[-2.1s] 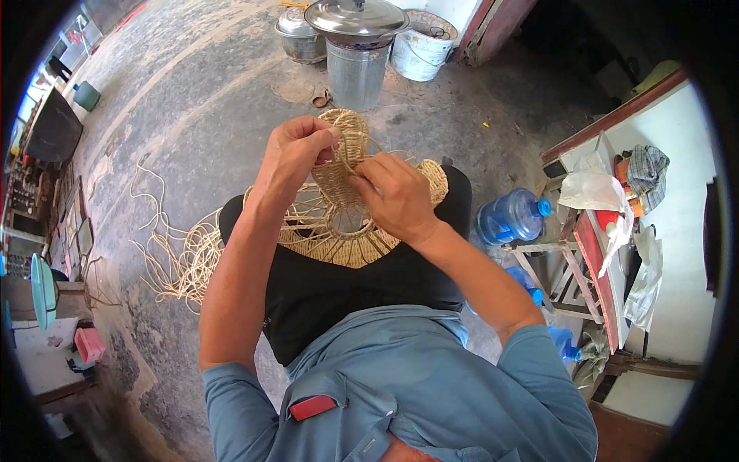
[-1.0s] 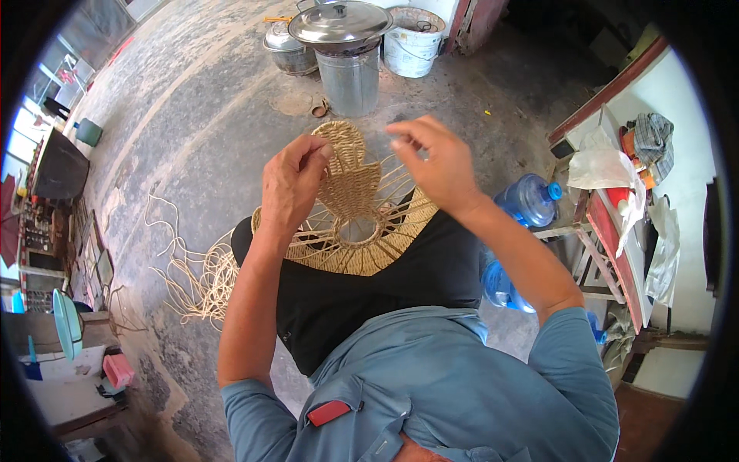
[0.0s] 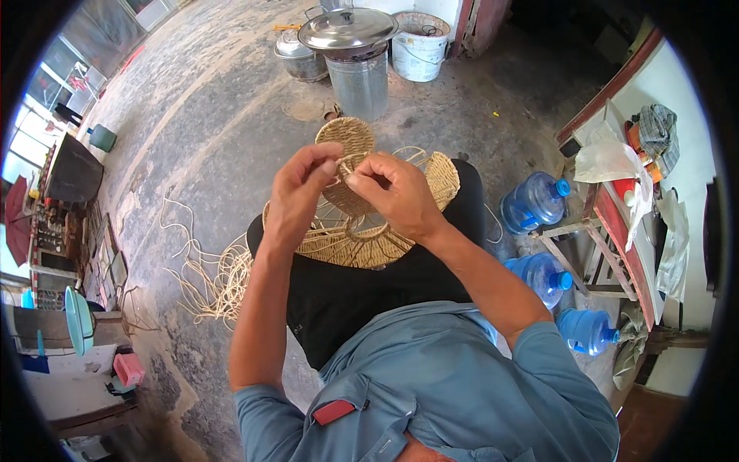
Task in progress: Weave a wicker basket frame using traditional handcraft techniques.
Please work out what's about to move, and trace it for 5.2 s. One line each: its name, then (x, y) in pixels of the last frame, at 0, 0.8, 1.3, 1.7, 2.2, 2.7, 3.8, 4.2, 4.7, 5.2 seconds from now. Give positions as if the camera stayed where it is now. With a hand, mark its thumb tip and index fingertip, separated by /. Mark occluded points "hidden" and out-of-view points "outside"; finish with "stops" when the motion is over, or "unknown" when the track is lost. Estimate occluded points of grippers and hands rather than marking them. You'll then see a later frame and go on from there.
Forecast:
woven wicker basket frame: (356, 213) (360, 208) (366, 209) (365, 208) (379, 203) (358, 210) stops
wicker weaving cord: (349, 170) (517, 105) (506, 170) (469, 109) (406, 149) (351, 171) (500, 102) (504, 154) (409, 171) (360, 171)
left hand: (334, 162)/(343, 160) (341, 144)/(341, 150) (342, 145)/(340, 146) (330, 149)/(333, 157) (329, 149)/(327, 167) (338, 149)/(348, 165) (355, 144)/(349, 142) (354, 146)/(349, 145) (342, 150)/(345, 154) (340, 148)/(336, 166)

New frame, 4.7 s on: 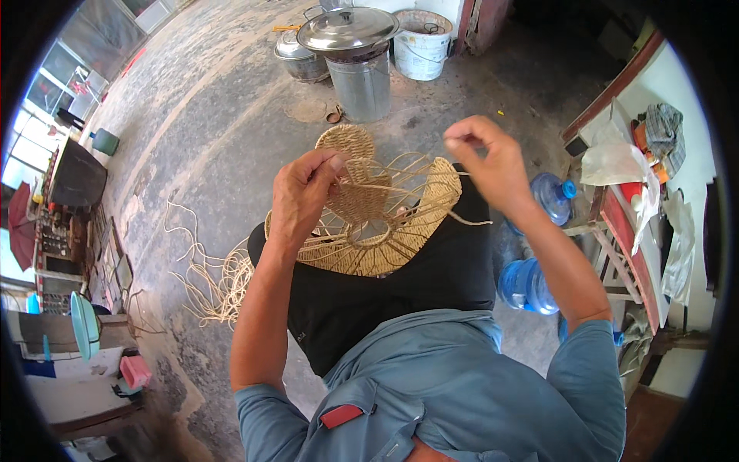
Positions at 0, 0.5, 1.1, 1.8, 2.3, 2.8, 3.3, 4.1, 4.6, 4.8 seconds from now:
wicker weaving cord: (410, 179) (360, 179) (345, 174) (479, 101) (512, 114) (509, 113) (515, 112) (375, 191) (408, 164) (360, 174)
left hand: (341, 159)/(345, 162) (338, 157)/(335, 174) (337, 160)/(343, 173) (349, 154)/(347, 150) (348, 155)/(349, 155) (349, 155)/(351, 149) (348, 157)/(351, 148) (346, 157)/(348, 164) (350, 158)/(355, 175) (351, 157)/(363, 174)
right hand: (453, 141)/(453, 135) (378, 180)/(381, 174) (352, 179)/(365, 178) (586, 50)/(583, 59) (669, 81)/(667, 90) unknown

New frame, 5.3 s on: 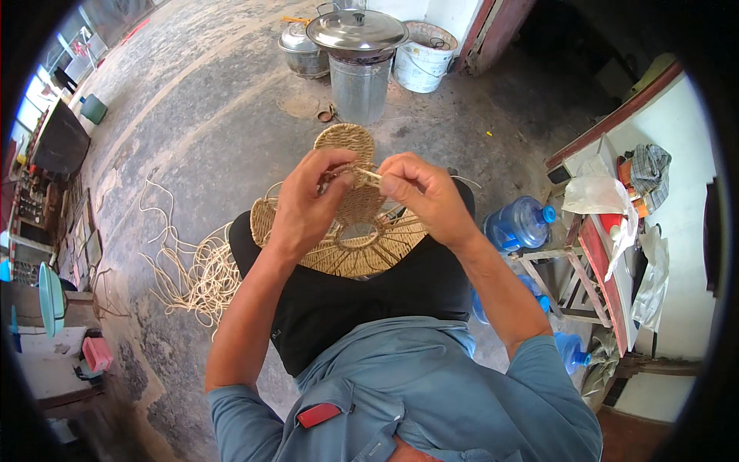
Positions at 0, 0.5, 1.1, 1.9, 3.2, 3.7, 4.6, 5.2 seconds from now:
wicker weaving cord: (367, 173) (487, 115) (490, 184) (355, 175) (416, 188) (365, 181) (408, 173) (383, 166)
left hand: (348, 168)/(353, 165) (356, 156)/(352, 156) (353, 156)/(352, 160) (350, 156)/(358, 175) (354, 154)/(351, 157) (351, 153)/(351, 165) (358, 154)/(366, 159) (358, 165)/(361, 163)
right hand: (383, 180)/(383, 185) (610, 87)/(602, 95) (543, 124)/(544, 121) (359, 188)/(370, 180) (505, 143)/(505, 136) (378, 189)/(383, 180) (439, 170)/(445, 161) (408, 164)/(400, 179)

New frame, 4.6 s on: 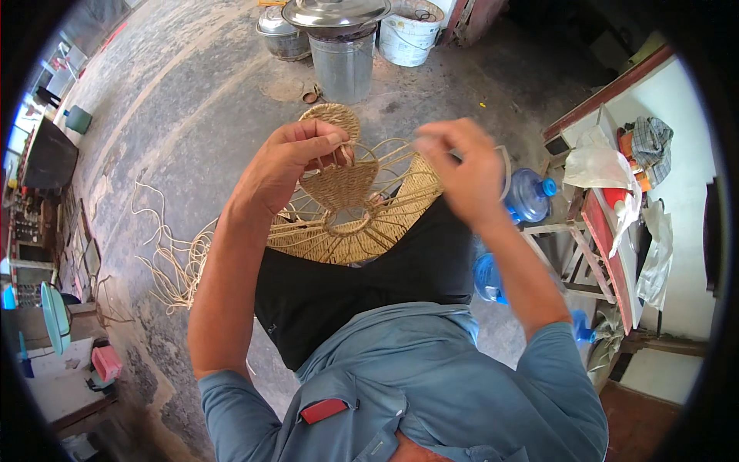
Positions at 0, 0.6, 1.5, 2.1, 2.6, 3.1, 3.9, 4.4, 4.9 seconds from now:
wicker weaving cord: (395, 151) (367, 146) (477, 124) (364, 160) (342, 151) (433, 116) (509, 154) (492, 164) (488, 165)
left hand: (338, 136)/(348, 140) (338, 147)/(343, 145) (346, 135)/(344, 133) (332, 142)/(339, 139) (335, 140)/(344, 139) (346, 140)/(340, 136) (349, 130)/(344, 123) (336, 133)/(342, 135) (338, 130)/(350, 129)
right hand: (429, 146)/(435, 136) (394, 141)/(386, 159) (606, 95)/(607, 95) (387, 159)/(388, 153) (345, 163)/(356, 163) (528, 117)/(523, 134) (616, 108)/(616, 102) (408, 150)/(408, 142) (363, 161)/(372, 148)

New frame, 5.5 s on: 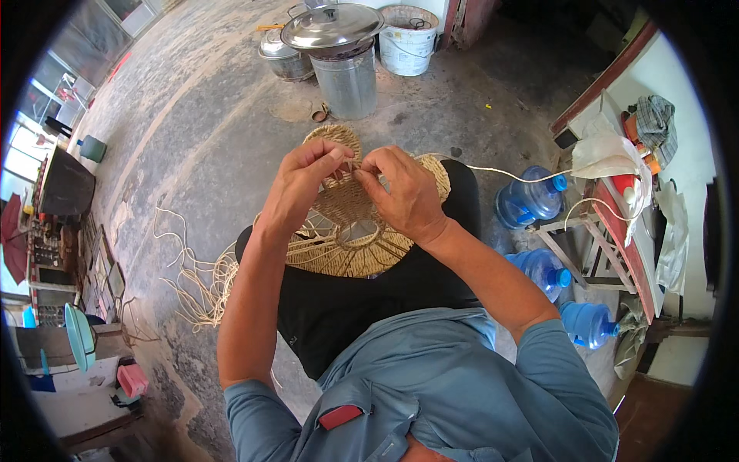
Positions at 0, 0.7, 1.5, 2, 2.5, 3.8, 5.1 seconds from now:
wicker weaving cord: (485, 169) (492, 166) (474, 162) (386, 92) (467, 107) (344, 159) (362, 171)
left hand: (341, 152)/(350, 158) (342, 152)/(344, 167) (346, 152)/(350, 169) (349, 157)/(349, 159) (341, 149)/(344, 156) (318, 158)/(336, 173) (359, 180)/(358, 193)
right hand: (364, 175)/(372, 168) (365, 172)/(375, 163) (364, 144)/(359, 132) (399, 57)/(397, 53) unknown

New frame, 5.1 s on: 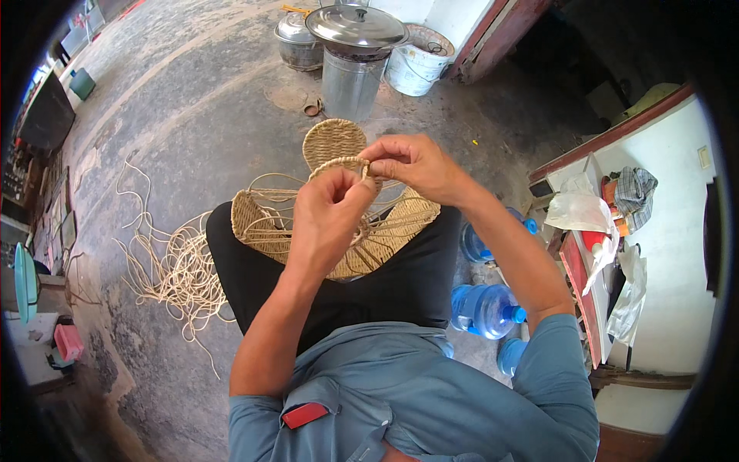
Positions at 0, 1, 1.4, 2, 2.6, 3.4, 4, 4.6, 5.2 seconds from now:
woven wicker basket frame: (341, 214) (343, 216) (348, 214) (342, 221) (341, 217) (343, 211) (321, 142) (304, 175) (333, 197)
wicker weaving cord: (365, 173) (193, 239) (229, 240) (333, 197) (207, 166) (262, 176) (367, 30) hidden hidden
left hand: (363, 181)/(358, 193) (62, 310)/(70, 315) (120, 314)/(116, 322) (341, 224)/(332, 225) (69, 240)/(89, 240) (228, 245)/(228, 241) (253, 227)/(262, 224) (208, 142)/(211, 130) (274, 127)/(274, 122)
right hand: (371, 168)/(362, 163) (348, 163)/(351, 153) (354, 160)/(353, 148) (359, 154)/(357, 146) (359, 153)/(361, 145) (315, 171)/(323, 162) (402, 72)/(389, 88) (388, 223)/(375, 224) (379, 262)/(366, 263)

